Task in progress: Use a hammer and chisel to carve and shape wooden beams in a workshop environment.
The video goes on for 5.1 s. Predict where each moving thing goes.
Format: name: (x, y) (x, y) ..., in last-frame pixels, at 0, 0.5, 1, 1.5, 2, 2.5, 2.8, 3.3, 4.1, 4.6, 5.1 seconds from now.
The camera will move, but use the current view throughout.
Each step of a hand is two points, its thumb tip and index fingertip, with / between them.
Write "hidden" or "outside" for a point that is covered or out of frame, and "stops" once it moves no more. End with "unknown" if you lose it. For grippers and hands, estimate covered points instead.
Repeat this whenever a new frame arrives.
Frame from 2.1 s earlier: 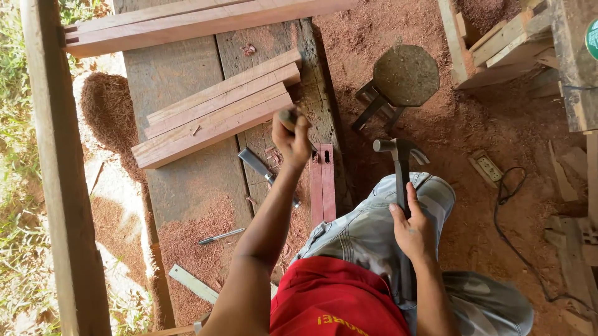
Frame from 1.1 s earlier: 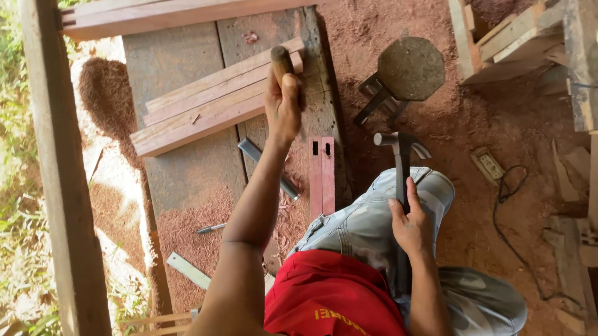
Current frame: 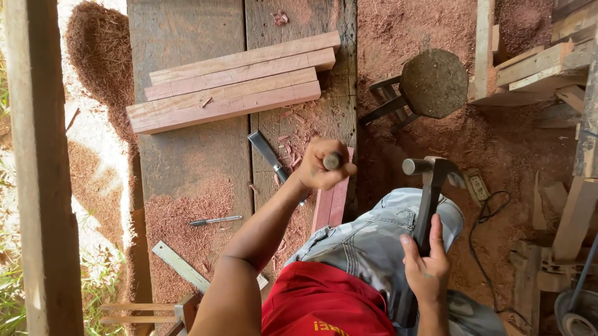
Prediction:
claw hammer with dark handle: (426, 213) (392, 226) (377, 227) (379, 230) (406, 234) (442, 246) (433, 243) (379, 228) (398, 212) (405, 222) (398, 214)
narrow chisel with wooden handle: (332, 162) (343, 178) (349, 162) (356, 145) (363, 127) (351, 157) (348, 175) (354, 157) (360, 133) (317, 201) (267, 219)
left hand: (352, 166)/(340, 165) (360, 185)/(350, 175) (358, 186)/(350, 172) (353, 173)/(361, 161) (374, 113)/(354, 122) (374, 161)/(351, 158) (370, 178)/(352, 173) (357, 184)/(346, 174) (369, 108)/(358, 114) (336, 164)/(327, 145) (305, 237)/(305, 227)
right hand: (405, 238)/(435, 215) (392, 256)/(408, 231) (374, 248)/(387, 218) (374, 245)/(386, 214) (395, 255)/(414, 235) (426, 259)/(453, 233) (426, 258)/(463, 238) (381, 255)/(397, 239) (388, 235)/(404, 211) (395, 239)/(412, 217) (389, 234)/(404, 211)

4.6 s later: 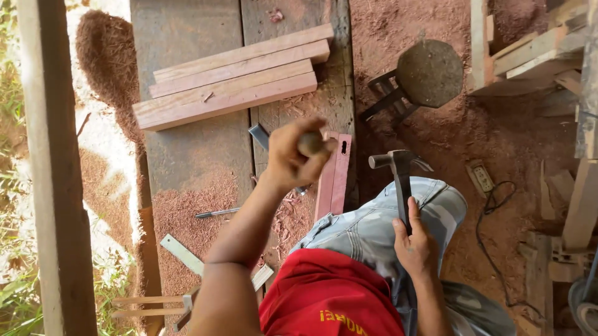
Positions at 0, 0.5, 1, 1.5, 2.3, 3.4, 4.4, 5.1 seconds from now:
claw hammer with dark handle: (406, 203) (398, 196) (395, 200) (395, 201) (422, 194) (394, 199) (448, 219) (431, 206)
narrow chisel with wooden handle: (310, 146) (270, 205) (263, 190) stops
wide chisel with black metal-capped handle: (268, 147) (268, 147) (268, 147) (320, 125) (343, 145) (312, 127) (341, 137) (344, 137)
left hand: (332, 141)/(322, 123) (309, 227)/(308, 218) (293, 181)/(311, 165) (339, 113)/(331, 120) (364, 140)/(348, 141) (331, 132)/(328, 130) (358, 137)/(346, 136) (352, 144)/(343, 136)
right hand: (396, 221)/(411, 199) (391, 217)/(403, 194) (388, 218)/(402, 195) (387, 218)/(401, 194) (408, 210)/(432, 186) (384, 219)/(399, 196) (428, 235)/(465, 213) (409, 227)/(444, 207)

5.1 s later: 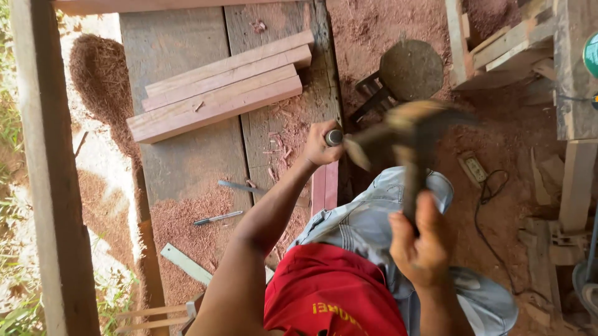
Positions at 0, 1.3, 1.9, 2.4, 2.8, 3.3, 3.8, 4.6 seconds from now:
claw hammer with dark handle: (414, 191) (396, 191) (398, 190) (395, 193) (395, 196) (383, 184) (359, 194) (380, 186)
wide chisel with black metal-capped handle: (333, 140) (326, 144) (290, 163) (324, 120) (330, 135) (331, 142) (327, 138) (321, 133)
left hand: (342, 146)/(333, 140) (344, 139)/(330, 144) (328, 162)/(303, 133) (343, 116)/(330, 120) (346, 136)/(333, 134) (341, 148)/(337, 139) (338, 151)/(337, 145) (335, 136)/(326, 137)
right hand: (396, 215)/(425, 191) (385, 209)/(404, 188) (387, 209)/(405, 187) (384, 211)/(402, 189) (383, 213)/(401, 191) (375, 204)/(393, 180) (354, 203)/(362, 175) (372, 200)/(388, 176)

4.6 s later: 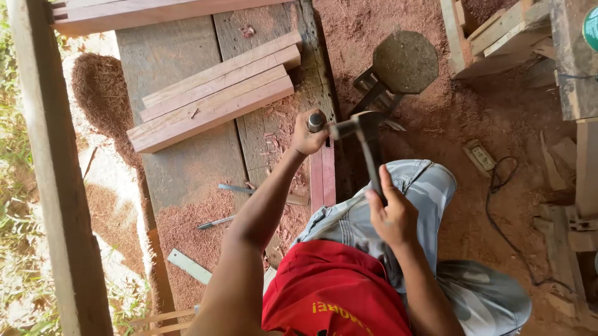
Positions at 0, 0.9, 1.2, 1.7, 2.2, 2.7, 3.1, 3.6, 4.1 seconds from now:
claw hammer with dark handle: (376, 175) (386, 178) (387, 176) (387, 175) (388, 174) (418, 179) (408, 186) (384, 183) (353, 187)
wide chisel with black metal-capped handle: (317, 126) (293, 129) (327, 138) (334, 117) (333, 122) (335, 131) (336, 137) (334, 134) hidden
left hand: (331, 128)/(322, 130) (317, 123)/(303, 121) (350, 139)/(335, 115) (348, 122)/(342, 120) (346, 128)/(336, 124) (347, 138)/(340, 135) (349, 144)/(342, 136) (341, 147)/(337, 137) (339, 147)/(349, 132)
right hand: (369, 190)/(383, 165) (376, 191)/(393, 168) (377, 191)/(395, 167) (377, 189)/(395, 166) (378, 190)/(395, 168) (402, 202)/(432, 171) (392, 211)/(419, 184) (373, 203)/(392, 179) (352, 206)/(361, 175)

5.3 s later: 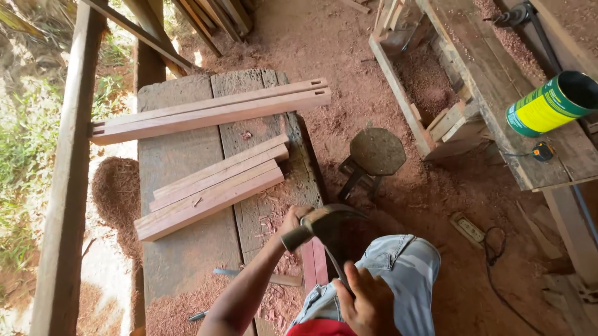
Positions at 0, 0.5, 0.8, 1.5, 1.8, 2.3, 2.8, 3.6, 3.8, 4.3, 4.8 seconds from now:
claw hammer with dark handle: (344, 275) (341, 257) (355, 256) (330, 257) (356, 243) (374, 244) (376, 243) (337, 249) (372, 242) (363, 236) (376, 239)
wide chisel with black metal-capped handle: hidden (308, 193) (304, 195) (297, 199) (294, 201) (234, 191) (275, 197) (284, 202) (286, 204) (288, 198) (294, 195)
left hand: (319, 225)/(316, 222) (317, 185)/(313, 192) (319, 211)/(315, 210) (314, 214)/(316, 212) (313, 199)/(304, 204) (306, 202)/(287, 193) (315, 203)/(305, 204) (315, 217)/(319, 206) (319, 217)/(313, 213) (317, 197)/(310, 203) (307, 191)/(301, 200)
right hand: (337, 283)/(347, 260) (339, 276)/(352, 248) (348, 275)/(360, 248) (327, 271)/(329, 238) (355, 258)/(362, 235) (367, 258)/(381, 236) (367, 259)/(382, 237) (339, 265)/(337, 235) (354, 264)/(367, 239) (358, 254)/(366, 231) (371, 249)/(383, 229)

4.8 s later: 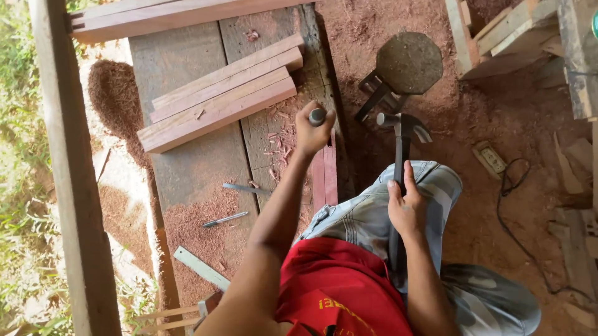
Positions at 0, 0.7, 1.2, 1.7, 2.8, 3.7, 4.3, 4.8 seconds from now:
claw hammer with dark handle: (400, 173) (398, 171) (402, 166) (398, 168) (363, 182) (389, 175) (400, 182) (400, 182)
narrow chisel with wooden handle: (267, 192) (267, 192) (272, 190) (247, 137) hidden (323, 170) (283, 128) (309, 133)
wide chisel with black metal-capped handle: (318, 120) (264, 166) (258, 168) stops
left hand: (328, 113)/(320, 123) (295, 182)/(302, 172) (302, 201)/(308, 191) (249, 128)/(239, 111) (345, 139)/(342, 132) (345, 165)/(328, 167) (322, 139)/(313, 102) (336, 128)/(323, 134)
right hand: (392, 182)/(410, 162) (389, 184)/(404, 162) (393, 180)/(408, 159) (390, 182)/(406, 159) (370, 198)/(380, 180) (379, 194)/(395, 169) (391, 191)/(407, 169) (390, 195)/(407, 173)

